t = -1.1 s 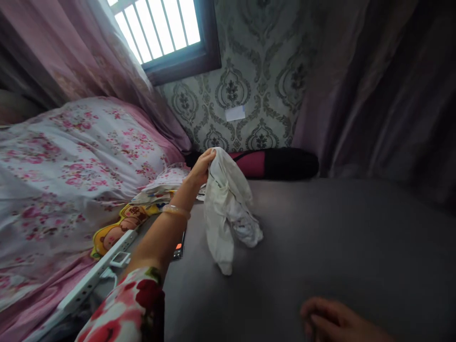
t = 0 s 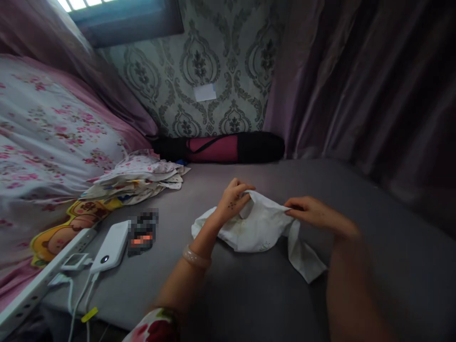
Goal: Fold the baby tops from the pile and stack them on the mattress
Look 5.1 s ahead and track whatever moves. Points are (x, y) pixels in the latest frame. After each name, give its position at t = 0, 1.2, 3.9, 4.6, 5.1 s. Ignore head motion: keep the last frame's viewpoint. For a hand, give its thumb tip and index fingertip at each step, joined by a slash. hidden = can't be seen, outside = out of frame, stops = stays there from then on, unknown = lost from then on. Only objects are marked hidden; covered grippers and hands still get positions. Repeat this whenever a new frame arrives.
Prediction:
white long-sleeved baby top with bear print: (254, 226) (246, 222) (259, 184) (261, 194) (258, 201)
left hand: (248, 195)/(254, 189) (232, 185)/(237, 186) (227, 146)/(228, 148) stops
right hand: (282, 212)/(281, 216) (259, 198)/(255, 197) (290, 148)/(289, 154) (291, 151)/(282, 154) (284, 147)/(281, 153)

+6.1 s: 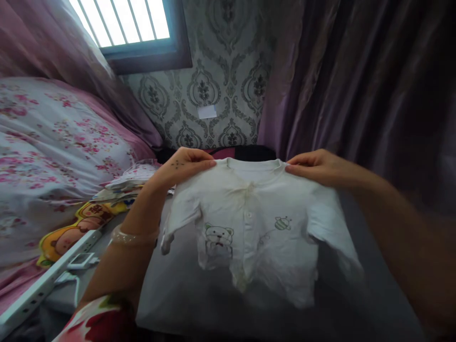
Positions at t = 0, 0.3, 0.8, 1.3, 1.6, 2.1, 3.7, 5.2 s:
white long-sleeved baby top with bear print: (253, 226) (248, 250) (248, 247) (248, 232) (248, 234) (247, 230) (249, 227) (251, 229)
left hand: (217, 164)/(216, 166) (229, 201)/(226, 205) (228, 202)/(227, 204) (230, 193)/(230, 195) (234, 194)/(232, 196) (234, 191)/(233, 192) (272, 205)/(271, 199) (284, 211)/(272, 196)
right hand: (286, 170)/(281, 175) (265, 204)/(266, 209) (262, 204)/(262, 207) (262, 195)/(262, 197) (256, 194)/(256, 196) (255, 192)/(256, 194) (317, 205)/(315, 206) (287, 208)/(290, 204)

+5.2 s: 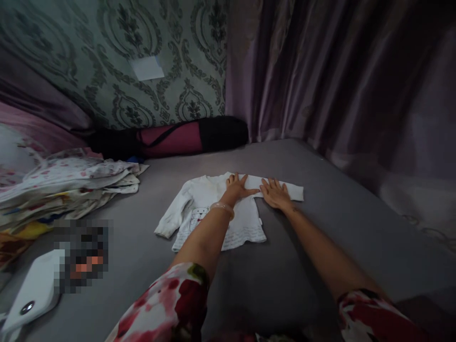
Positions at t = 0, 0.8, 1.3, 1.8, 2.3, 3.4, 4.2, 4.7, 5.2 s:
left hand: (258, 191)/(245, 175) (189, 188)/(187, 183) (162, 220)/(159, 224) (145, 211)/(141, 214) (134, 198)/(134, 196) (185, 192)/(184, 186) (165, 186)/(166, 180) (203, 177)/(203, 177) (202, 175)/(199, 175)

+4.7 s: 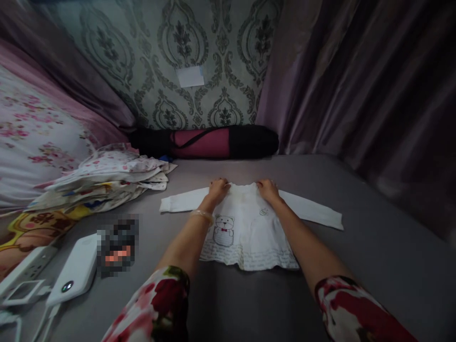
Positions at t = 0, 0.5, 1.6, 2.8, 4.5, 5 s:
left hand: (229, 185)/(228, 185) (228, 183)/(224, 183) (229, 227)/(223, 211) (248, 267)/(249, 265) (320, 297)/(311, 260) (337, 330)/(331, 289)
right hand: (258, 183)/(256, 185) (258, 184)/(258, 184) (253, 230)/(252, 213) (297, 261)/(304, 270) (294, 213)/(287, 212) (288, 214)/(282, 212)

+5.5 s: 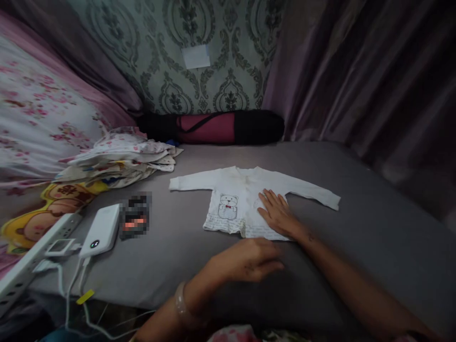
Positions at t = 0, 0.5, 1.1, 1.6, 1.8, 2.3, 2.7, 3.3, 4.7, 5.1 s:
left hand: (271, 256)/(275, 254) (206, 230)/(203, 220) (211, 220)/(210, 217) (201, 226)/(208, 221) (201, 227)/(208, 222) (204, 225)/(205, 224) (198, 227)/(200, 223) (211, 231)/(215, 223) (232, 227)/(243, 223) (259, 227)/(250, 206)

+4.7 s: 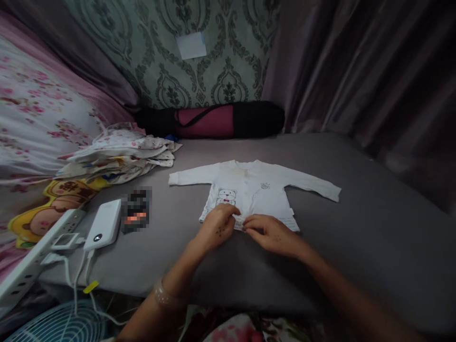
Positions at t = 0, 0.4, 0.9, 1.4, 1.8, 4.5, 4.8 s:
left hand: (231, 219)/(242, 216) (258, 220)/(249, 199) (242, 182)/(242, 184) (234, 160)/(233, 162) (232, 160)/(231, 160) (283, 187)/(279, 166) (278, 185)/(279, 168)
right hand: (248, 227)/(241, 232) (258, 206)/(256, 191) (259, 187)/(256, 186) (261, 161)/(258, 161) (261, 160)/(261, 160) (295, 147)/(292, 148) (277, 154)/(277, 153)

